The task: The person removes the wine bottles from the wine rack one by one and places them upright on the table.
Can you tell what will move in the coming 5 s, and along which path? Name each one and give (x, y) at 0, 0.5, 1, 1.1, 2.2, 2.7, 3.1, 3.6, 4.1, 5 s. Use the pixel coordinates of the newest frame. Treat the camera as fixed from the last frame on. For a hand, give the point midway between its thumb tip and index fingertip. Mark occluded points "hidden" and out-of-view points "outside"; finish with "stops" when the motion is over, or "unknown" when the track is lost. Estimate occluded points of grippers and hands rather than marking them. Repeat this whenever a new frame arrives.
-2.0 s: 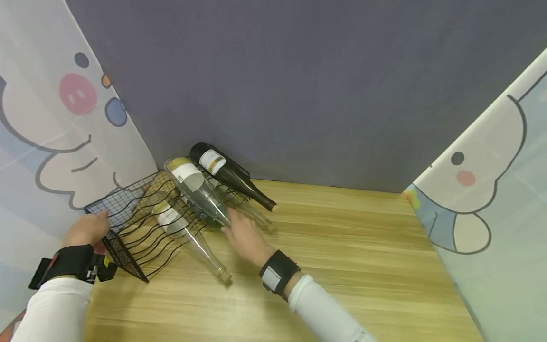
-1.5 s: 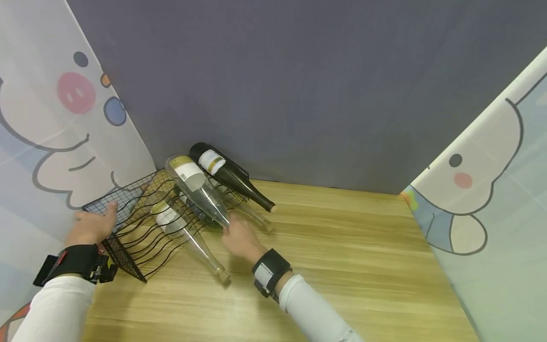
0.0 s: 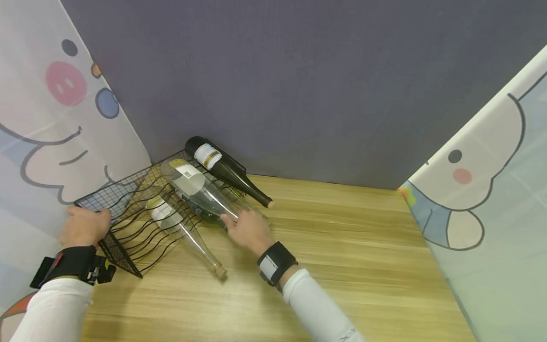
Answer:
clear glass wine bottle with white and yellow label: (202, 189) (203, 191) (209, 194) (210, 193) (227, 181) (238, 177) (252, 171) (265, 168) (282, 168) (308, 188)
right hand: (226, 227) (228, 227) (237, 222) (238, 220) (261, 221) (274, 216) (286, 214) (297, 211) (310, 211) (330, 225)

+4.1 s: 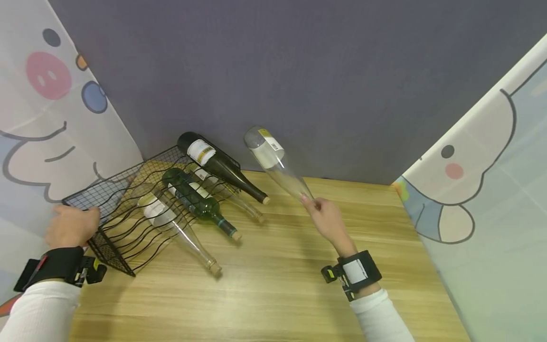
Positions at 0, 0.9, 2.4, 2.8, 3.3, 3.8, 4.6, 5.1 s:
clear glass wine bottle with white and yellow label: (277, 164) (303, 185) (311, 198) (311, 199) (311, 200) (316, 198) (323, 193) (323, 195)
right hand: (306, 208) (326, 222) (332, 232) (333, 233) (335, 231) (345, 220) (381, 186) (368, 194)

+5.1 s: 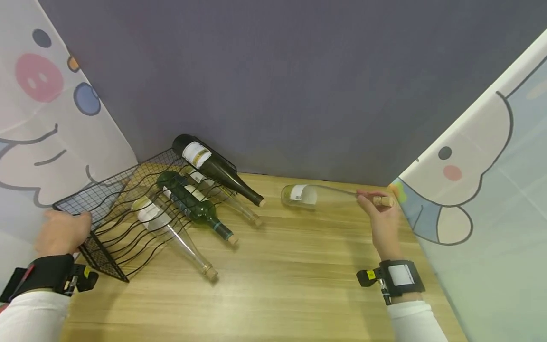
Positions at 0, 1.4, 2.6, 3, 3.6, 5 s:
right hand: (365, 196) (325, 176) (325, 161) (325, 163) (324, 172) (328, 173)

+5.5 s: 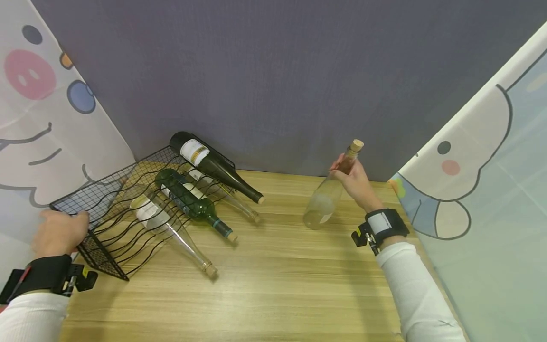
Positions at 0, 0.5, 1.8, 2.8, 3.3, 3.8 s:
clear glass wine bottle with white and yellow label: (327, 197) (336, 196) (363, 196) (381, 200) stops
right hand: (335, 169) (346, 167) (380, 167) (405, 166) stops

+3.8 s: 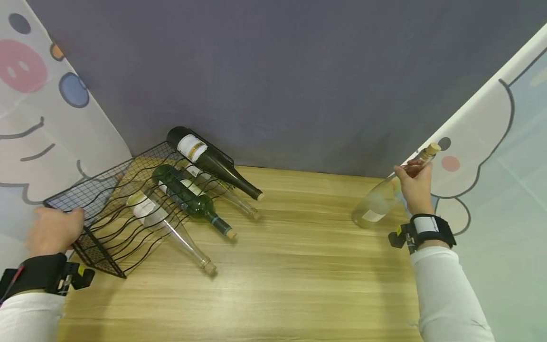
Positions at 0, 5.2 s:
right hand: (410, 162) (241, 189)

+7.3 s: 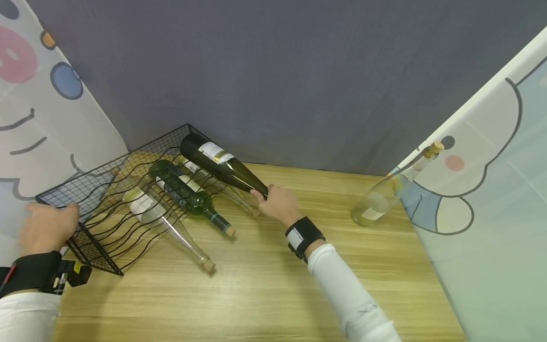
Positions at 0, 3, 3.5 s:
dark olive tapered wine bottle with white and gold label: (226, 166) (251, 181) (253, 181)
right hand: (258, 197) (290, 215) (293, 215)

